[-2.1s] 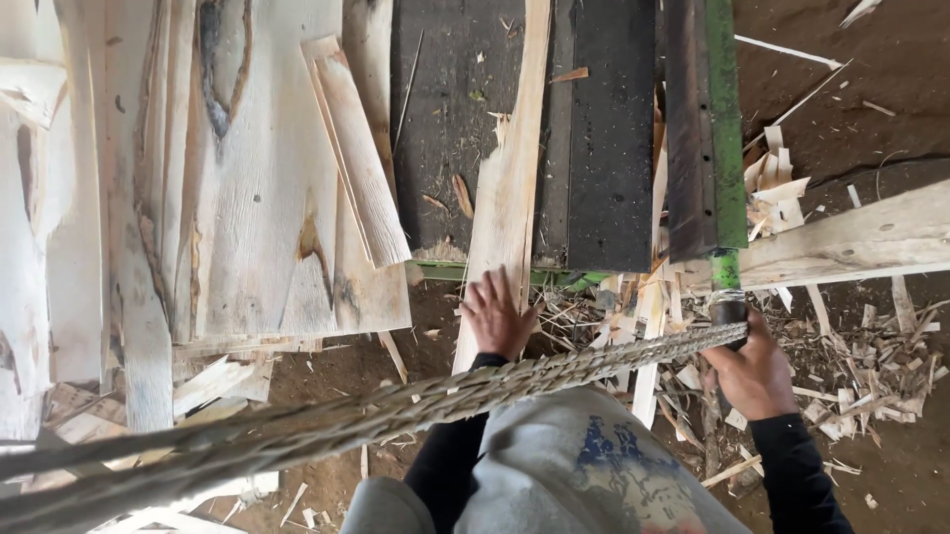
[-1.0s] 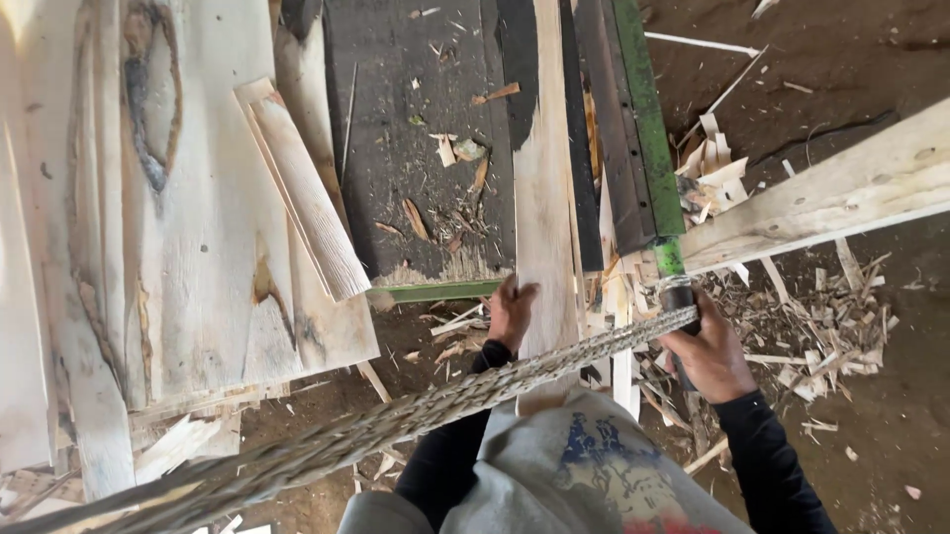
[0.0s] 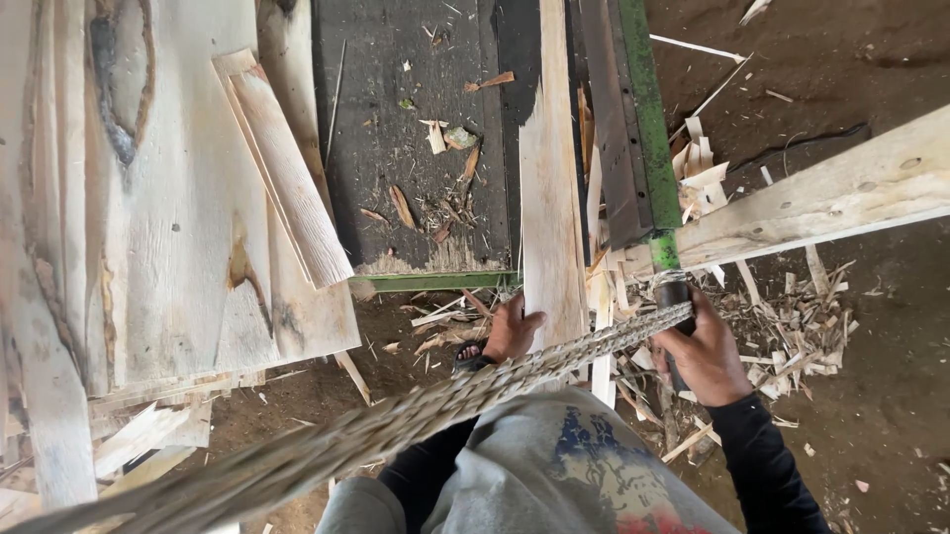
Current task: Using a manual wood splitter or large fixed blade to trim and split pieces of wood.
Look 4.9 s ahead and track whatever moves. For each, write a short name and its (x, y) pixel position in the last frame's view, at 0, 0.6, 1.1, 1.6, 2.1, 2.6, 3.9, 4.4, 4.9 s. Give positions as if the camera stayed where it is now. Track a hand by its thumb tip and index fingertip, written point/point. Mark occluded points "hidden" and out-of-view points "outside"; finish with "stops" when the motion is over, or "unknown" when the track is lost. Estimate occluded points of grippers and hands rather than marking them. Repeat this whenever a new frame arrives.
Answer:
long narrow notched veneer strip: (551, 163) (562, 150) (554, 135) (565, 135) (564, 138) (553, 117) (528, 117) (532, 153) (534, 155)
green lever blade with black handle: (635, 122) (637, 122) (626, 130) (627, 147) (612, 162) (617, 134) (623, 108) (631, 126) (631, 122)
left hand: (542, 314)/(536, 305) (556, 289)/(543, 294) (552, 270)/(544, 266) (557, 252)/(550, 250) (556, 248)/(543, 249) (545, 248)/(540, 248) (512, 276)/(508, 250) (523, 300)/(524, 281) (529, 314)/(516, 285)
right hand: (657, 329)/(660, 308) (666, 328)/(664, 299) (649, 328)/(661, 299) (637, 326)/(658, 304) (611, 334)/(632, 308) (628, 327)/(650, 314) (649, 338)/(665, 314) (659, 336)/(670, 309) (657, 334)/(668, 307)

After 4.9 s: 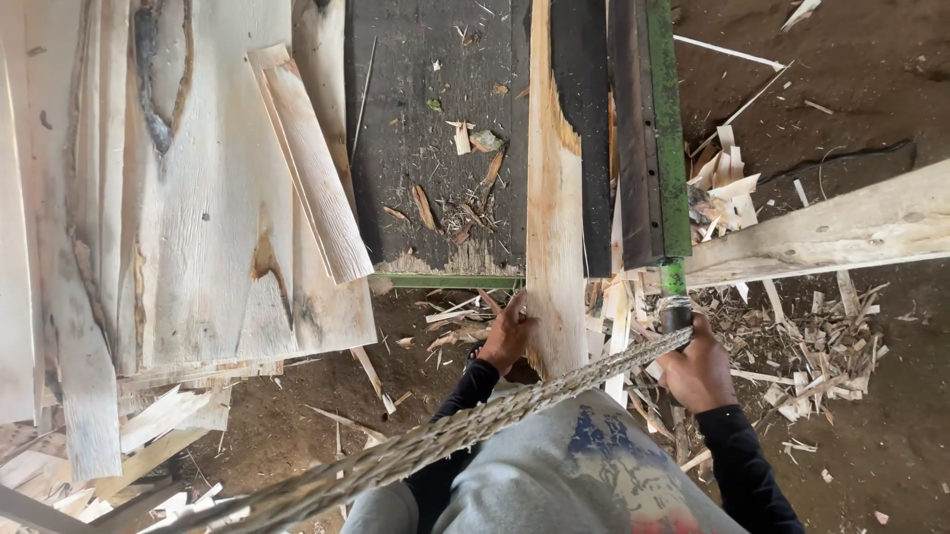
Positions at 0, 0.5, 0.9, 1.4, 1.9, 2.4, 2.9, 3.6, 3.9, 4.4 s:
long narrow notched veneer strip: (554, 163) (567, 169) (572, 170) (579, 162) (580, 164) (580, 139) (582, 107) (574, 128) (574, 150) (571, 101)
green lever blade with black handle: (653, 136) (652, 124) (663, 118) (652, 115) (653, 131) (648, 130) (648, 146) (647, 153) (619, 176) (634, 132)
left hand: (538, 322)/(527, 292) (549, 335)/(534, 302) (557, 337)/(550, 299) (568, 329)/(549, 296) (571, 327)/(555, 294) (570, 302)/(549, 257) (562, 216)/(552, 178) (560, 218)/(547, 183) (566, 212)/(548, 182) (560, 235)/(550, 211)
right hand: (666, 353)/(680, 326) (658, 350)/(671, 321) (678, 350)/(682, 329) (669, 351)/(661, 333) (663, 341)/(674, 327) (650, 345)/(667, 324) (649, 347)/(675, 323) (665, 346)/(687, 331) (608, 351)/(632, 334) (631, 341)/(656, 327)

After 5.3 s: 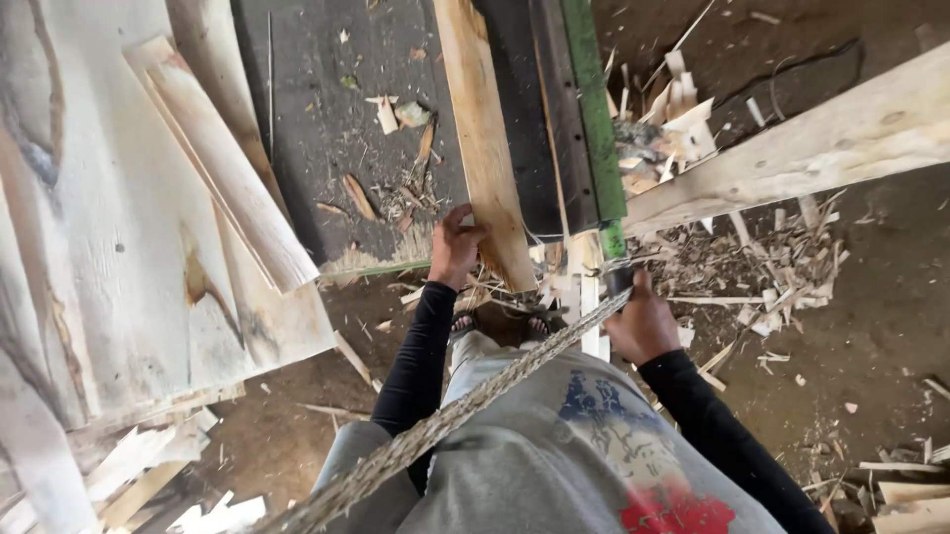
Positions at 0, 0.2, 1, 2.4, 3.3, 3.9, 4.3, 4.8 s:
long narrow notched veneer strip: (475, 96) (477, 96) (504, 95) (463, 35) (360, 77) (237, 224) (65, 263) (376, 77)
green lever blade with black handle: (583, 111) (577, 113) (569, 122) (562, 46) (537, 46) stops
left hand: (480, 231)/(479, 210) (484, 230)/(480, 204) (508, 165)/(486, 134) (479, 227)/(464, 202) (323, 304)/(347, 271) (77, 487)/outside (222, 289)/(211, 260) (327, 14)/(342, 14)
right hand: (611, 312)/(633, 278) (616, 305)/(629, 276) (603, 299)/(629, 277) (614, 309)/(626, 290) (540, 292)/(544, 282) (244, 222)/(261, 220) (91, 304)/(71, 255) (541, 340)/(551, 322)

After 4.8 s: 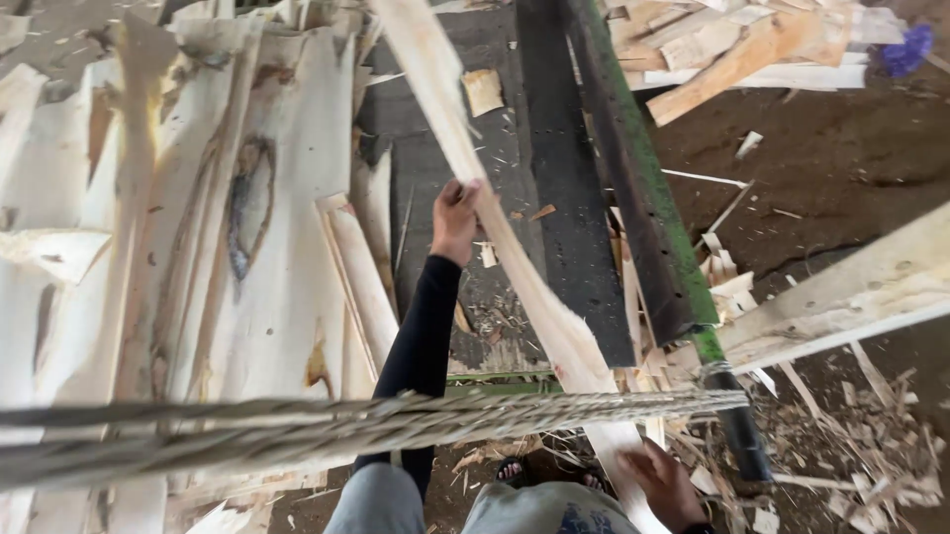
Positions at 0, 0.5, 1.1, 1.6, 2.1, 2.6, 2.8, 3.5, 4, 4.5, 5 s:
long narrow notched veneer strip: (493, 220) (566, 248) (578, 267) (571, 242) (578, 251) (593, 250) (582, 258) (587, 236) (578, 233) (575, 214) (566, 173)
green lever blade with black handle: (641, 193) (641, 193) (641, 193) (649, 211) (639, 209) (647, 213) (627, 224) (642, 213) (636, 213) stops
left hand: (474, 179)/(480, 180) (581, 375)/(568, 358) (598, 409)/(577, 369) (588, 398)/(579, 377) (607, 432)/(586, 388) (614, 421)/(594, 383) (615, 424)/(592, 386) (605, 378)/(595, 355) (603, 363)/(583, 326) (595, 331)/(582, 300) (578, 274)/(564, 246)
right hand: (619, 457)/(625, 441) (598, 381)/(601, 380) (721, 379)/(680, 366) (708, 409)/(712, 375) (701, 408)/(698, 381) (690, 401)/(698, 392) (677, 407)/(680, 383) (685, 395)/(689, 377) (691, 398)/(696, 380) (676, 397)/(687, 377) (679, 408)/(688, 390)

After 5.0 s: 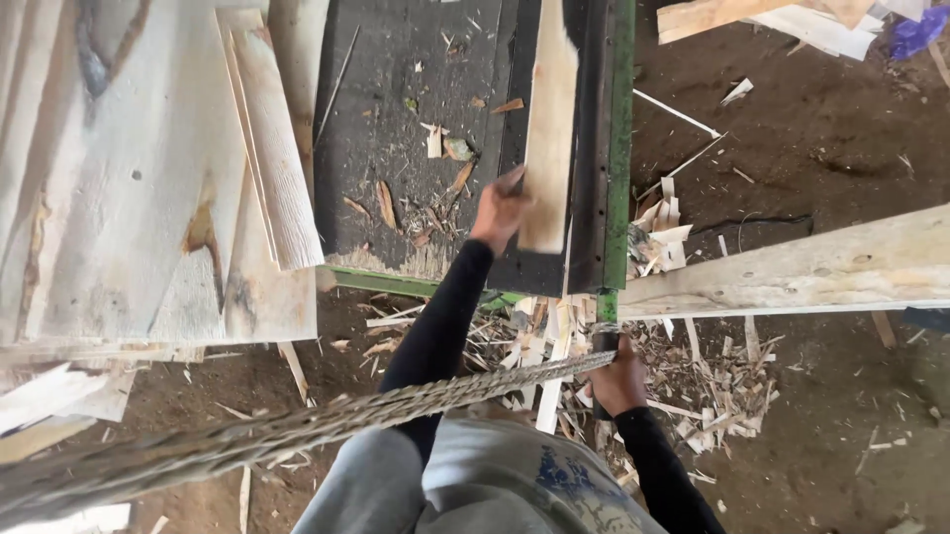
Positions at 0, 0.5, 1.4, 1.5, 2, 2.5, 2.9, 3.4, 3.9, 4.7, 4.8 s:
long narrow notched veneer strip: (554, 74) (513, 126) (478, 139) (443, 143) (273, 85) (261, 58) (274, 96) (156, 96) outside hidden hidden
green lever blade with black handle: (606, 148) (610, 125) (651, 55) (651, 55) (651, 55) (651, 55) (651, 55) hidden hidden hidden hidden
stack of short veneer slats: (272, 139) (272, 139) (272, 139) (272, 139) (272, 139) (252, 143) (276, 202) (144, 166) outside hidden hidden
left hand: (532, 201)/(526, 165) (491, 273)/(491, 267) (440, 287)/(428, 265) (416, 290)/(403, 268) (330, 219)/(320, 201) (325, 216)/(299, 200) (322, 222)/(328, 215) (207, 268)/(186, 236) outside (1, 330)/outside (19, 309)/outside
right hand: (589, 362)/(603, 347) (590, 357)/(605, 343) (638, 364)/(594, 334) (585, 350)/(551, 327) (350, 248)/(365, 212) (354, 253)/(371, 232) (356, 293)/(377, 253) (382, 324)/(387, 312) outside (210, 337)/(209, 312) (235, 333)/(235, 308)

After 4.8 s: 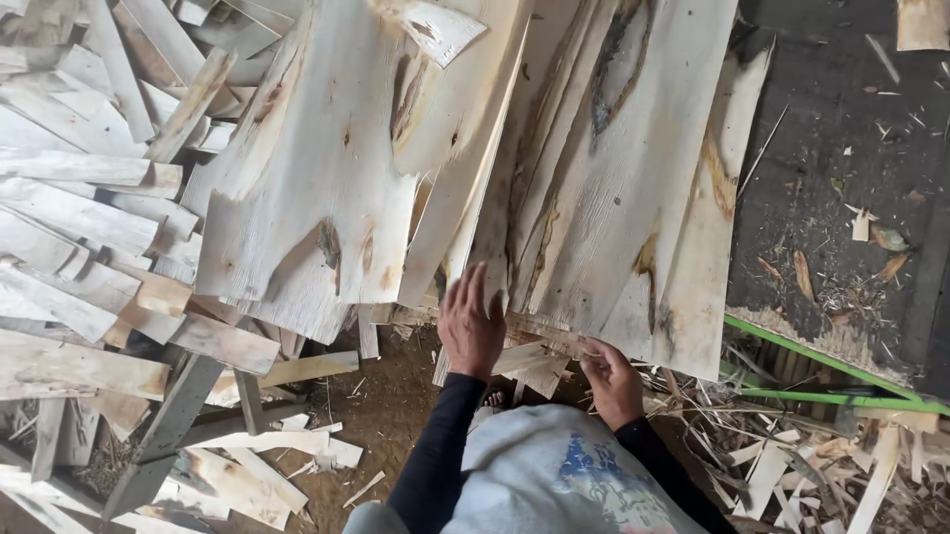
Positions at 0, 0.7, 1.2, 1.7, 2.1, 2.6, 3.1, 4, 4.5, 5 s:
wide forked veneer sheet with torn flap: (341, 148) (341, 148) (340, 132) (331, 134) (329, 121) (321, 132) (413, 175) (425, 221) (442, 262) (566, 286)
long curled yellowish veneer sheet: (472, 126) (472, 126) (470, 88) (445, 85) (413, 107) (437, 101) (437, 101) (437, 101) hidden hidden
left hand: (500, 291)/(480, 263) (505, 289)/(483, 270) (393, 286)/(408, 291) (397, 274)/(403, 273) (387, 268)/(388, 263) (396, 281)/(402, 272) (495, 344)/(504, 348) (413, 231)/(392, 226) (419, 243)/(420, 220) (544, 259)/(559, 222)
right hand: (582, 365)/(587, 342) (542, 303)/(537, 278) (458, 264)/(450, 234) (469, 255)/(455, 227) (467, 272)/(459, 257) (537, 305)/(519, 283) (531, 279)/(529, 265) (569, 380)/(565, 350) (571, 414)/(575, 386) (616, 464)/(614, 446)

